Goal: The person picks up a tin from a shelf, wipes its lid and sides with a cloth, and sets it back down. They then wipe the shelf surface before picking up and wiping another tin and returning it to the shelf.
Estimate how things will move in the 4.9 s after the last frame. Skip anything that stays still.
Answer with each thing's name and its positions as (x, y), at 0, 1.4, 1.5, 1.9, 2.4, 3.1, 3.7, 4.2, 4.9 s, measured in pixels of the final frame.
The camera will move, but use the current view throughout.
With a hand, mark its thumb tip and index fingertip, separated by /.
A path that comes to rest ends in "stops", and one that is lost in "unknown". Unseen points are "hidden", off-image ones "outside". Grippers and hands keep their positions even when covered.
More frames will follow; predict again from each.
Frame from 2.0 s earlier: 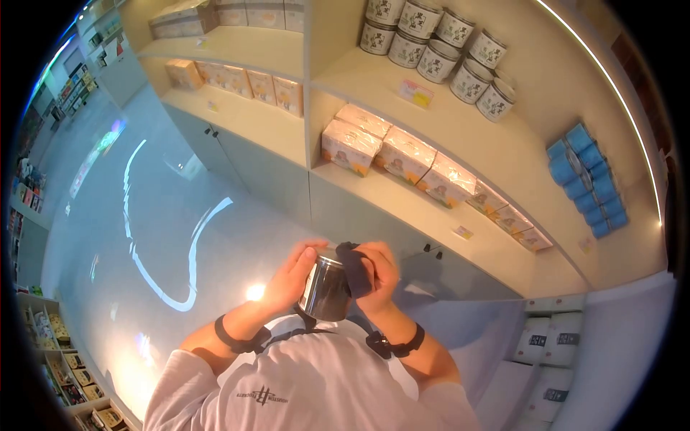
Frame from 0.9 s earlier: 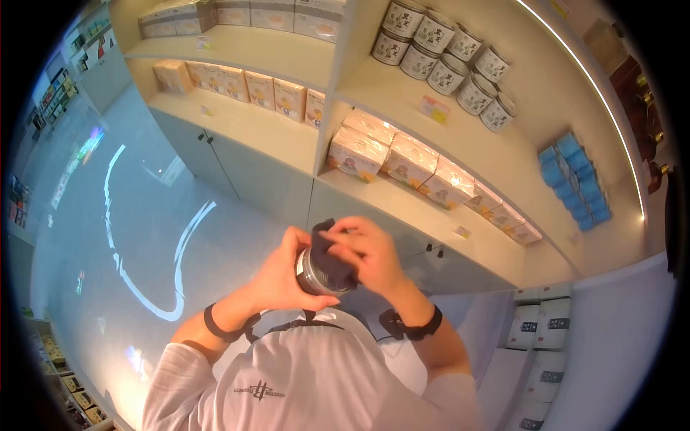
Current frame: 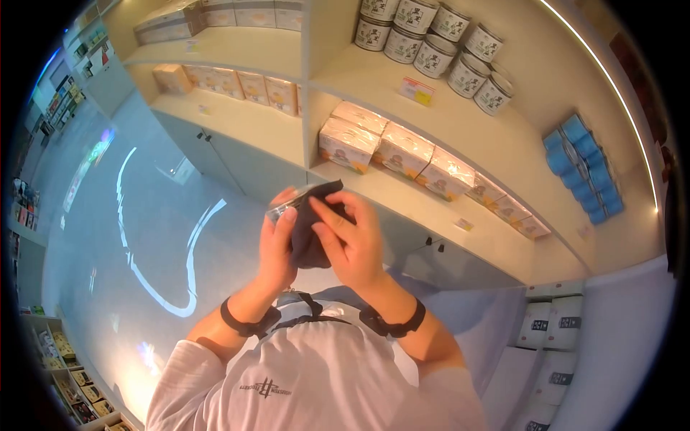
dark tin with white label and silver lid: (298, 224) (305, 205) (307, 212) (306, 218) (307, 221) (295, 218) (294, 213) (306, 219) (306, 212)
dark grey cloth: (315, 226) (321, 210) (332, 211) (315, 228) (324, 208) (310, 223) (304, 226) (328, 224) (306, 217)
left hand: (290, 207)/(296, 189) (272, 179)/(307, 174) (279, 187)/(309, 183) (299, 200)/(314, 186) (288, 192)/(315, 188) (279, 204)/(308, 200) (283, 200)/(297, 187) (279, 198)/(319, 200) (283, 191)/(305, 187)
right hand: (316, 224)/(315, 199) (329, 202)/(327, 182) (336, 200)/(333, 181) (320, 228)/(313, 209) (327, 202)/(323, 181) (319, 220)/(309, 201) (307, 229)/(296, 211) (332, 220)/(326, 204) (311, 213)/(299, 197)

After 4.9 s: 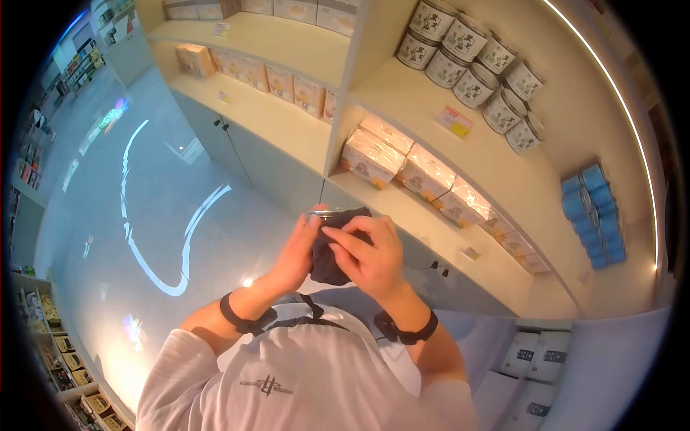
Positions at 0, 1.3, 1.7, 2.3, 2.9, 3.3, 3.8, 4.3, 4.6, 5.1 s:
dark tin with white label and silver lid: (330, 235) (313, 214) (318, 213) (318, 212) (331, 203) (331, 210) (317, 193) (285, 170) (279, 178) (366, 216)
dark grey cloth: (334, 247) (317, 240) (326, 235) (326, 232) (340, 226) (335, 246) (343, 212) (291, 195) (317, 207) (377, 267)
left hand: (310, 211)/(331, 207) (286, 188)/(329, 200) (289, 187)/(330, 198) (293, 185)/(333, 198) (303, 176)/(341, 190) (304, 179)/(342, 193) (291, 161)/(326, 174) (260, 146)/(292, 154) (269, 192)/(284, 148) (349, 240)/(377, 181)
right hand: (339, 241)/(331, 226) (314, 251)/(309, 237) (325, 240)/(320, 228) (330, 240)/(314, 229) (320, 247)/(308, 236) (337, 251)/(325, 239) (345, 215)/(341, 202) (299, 203)/(290, 190) (330, 188)/(331, 183) (394, 216)/(379, 214)

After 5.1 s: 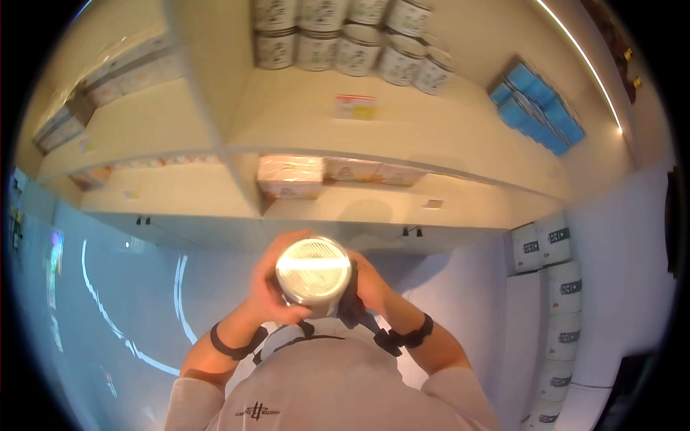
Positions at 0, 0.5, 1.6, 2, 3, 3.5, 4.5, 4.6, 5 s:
dark tin with white label and silver lid: (314, 275) (497, 223) (539, 155) (537, 148) stops
dark grey cloth: (353, 302) (495, 253) (517, 233) (513, 240) (493, 237) (481, 252) (462, 246) (458, 245) (373, 253)
dark tin with white label and silver lid: (357, 51) (357, 51) (357, 51) (357, 51) (357, 51) (357, 52) (277, 198) (279, 215) (278, 259)
left hand: (312, 314)/(303, 234) (500, 254)/(501, 188) (542, 168)/(542, 137) (550, 161)/(535, 122) (388, 32)/(355, 10) (373, 52)/(358, 24) (234, 258)/(241, 144) (243, 267)/(244, 161) (240, 263)/(266, 239)
right hand: (341, 245)/(326, 250) (500, 226)/(474, 227) (528, 216)/(510, 207) (525, 222)/(508, 214) (491, 215)/(482, 216) (487, 230)/(475, 229) (466, 221)/(454, 224) (460, 220)/(447, 223) (358, 249)/(351, 236)

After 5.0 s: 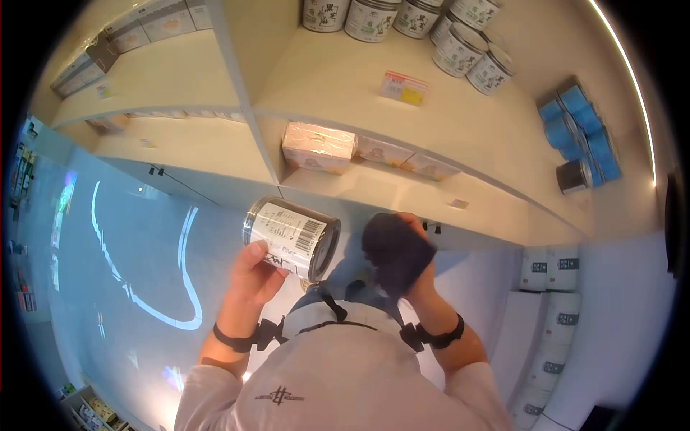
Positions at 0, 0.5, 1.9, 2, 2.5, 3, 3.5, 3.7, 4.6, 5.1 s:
dark grey cloth: (397, 253) (406, 308) (251, 394) (250, 382) (214, 390) (228, 383) (231, 383) (218, 383) (258, 374) (227, 410)
dark tin with white label and silver lid: (291, 238) (342, 294) (232, 366) (226, 368) (214, 363) (218, 359) (210, 345) (214, 346) (227, 367) (224, 357)
left hand: (250, 240)/(282, 215) (326, 308)/(353, 280) (211, 389)/(227, 360) (199, 387)/(216, 360) (181, 372)/(208, 354) (187, 369)/(215, 349) (174, 356)/(204, 337) (179, 352)/(207, 340) (184, 372)/(213, 354) (173, 362)/(217, 340)
right hand: (381, 246)/(376, 229) (403, 285)/(421, 281) (244, 390)/(255, 383) (239, 370)/(247, 366) (208, 378)/(210, 379) (222, 367)/(225, 371) (229, 375)/(224, 377) (221, 377)/(215, 381) (254, 368)/(257, 365) (235, 410)/(230, 412)

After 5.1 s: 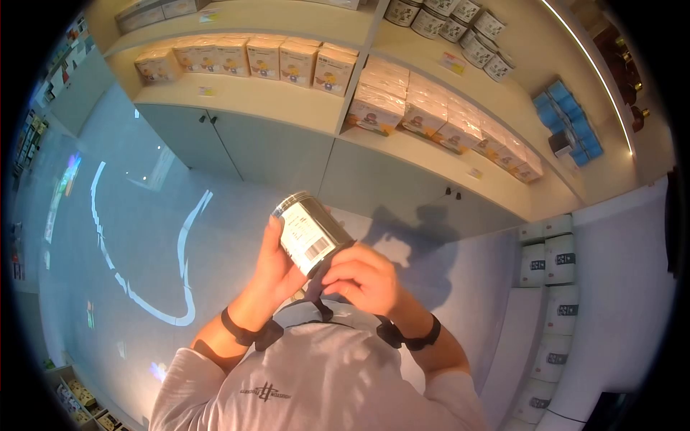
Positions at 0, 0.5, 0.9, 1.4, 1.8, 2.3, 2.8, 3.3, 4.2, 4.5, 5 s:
dark grey cloth: (320, 280) (331, 275) (342, 256) (349, 275) (393, 262) (454, 245) (483, 219) (470, 233) (427, 184) (438, 183) (456, 190)
dark tin with white label and silver lid: (312, 234) (324, 260) (321, 267) (331, 253) (371, 241) (423, 240) (452, 229) (448, 208) (403, 170) (423, 163) (451, 199)
left hand: (266, 212)/(317, 202) (309, 233)/(335, 219) (297, 232)/(334, 221) (305, 223)/(334, 210) (366, 232)/(375, 215) (405, 215)/(419, 201) (437, 204)/(438, 194) (443, 187)/(436, 175) (410, 179)/(379, 138) (422, 172)/(393, 136) (466, 210)/(429, 164)
right hand: (327, 285)/(330, 274) (330, 260)/(336, 252) (339, 239)/(349, 232) (343, 271)/(357, 264) (388, 258)/(405, 251) (446, 233)/(458, 225) (480, 207)/(485, 203) (463, 227)/(474, 220) (427, 153)/(428, 153) (448, 161)/(454, 158) (455, 163)/(448, 161)

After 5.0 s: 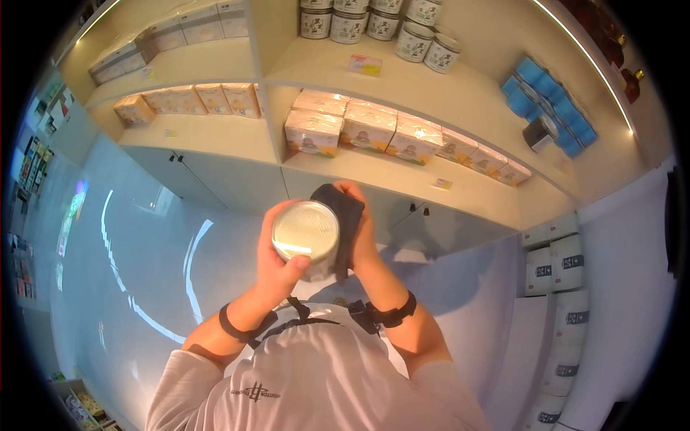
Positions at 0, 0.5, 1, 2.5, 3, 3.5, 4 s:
dark grey cloth: (342, 221) (363, 240) (372, 239) (245, 239) (335, 221) (472, 198) (507, 222)
dark tin with white label and silver lid: (306, 238) (324, 250) (345, 266) (240, 228) (295, 203) (460, 155) (523, 115)
left hand: (308, 254)/(292, 198) (308, 243)/(292, 219) (362, 303)/(318, 226) (241, 248)/(252, 207) (294, 217)/(301, 183) (471, 172)/(447, 131) (536, 127)/(513, 91)
right hand: (336, 190)/(330, 188) (350, 212)/(348, 206) (358, 222)/(353, 214) (249, 217)/(251, 210) (330, 194)/(327, 198) (478, 178)/(474, 176) (507, 205)/(498, 199)

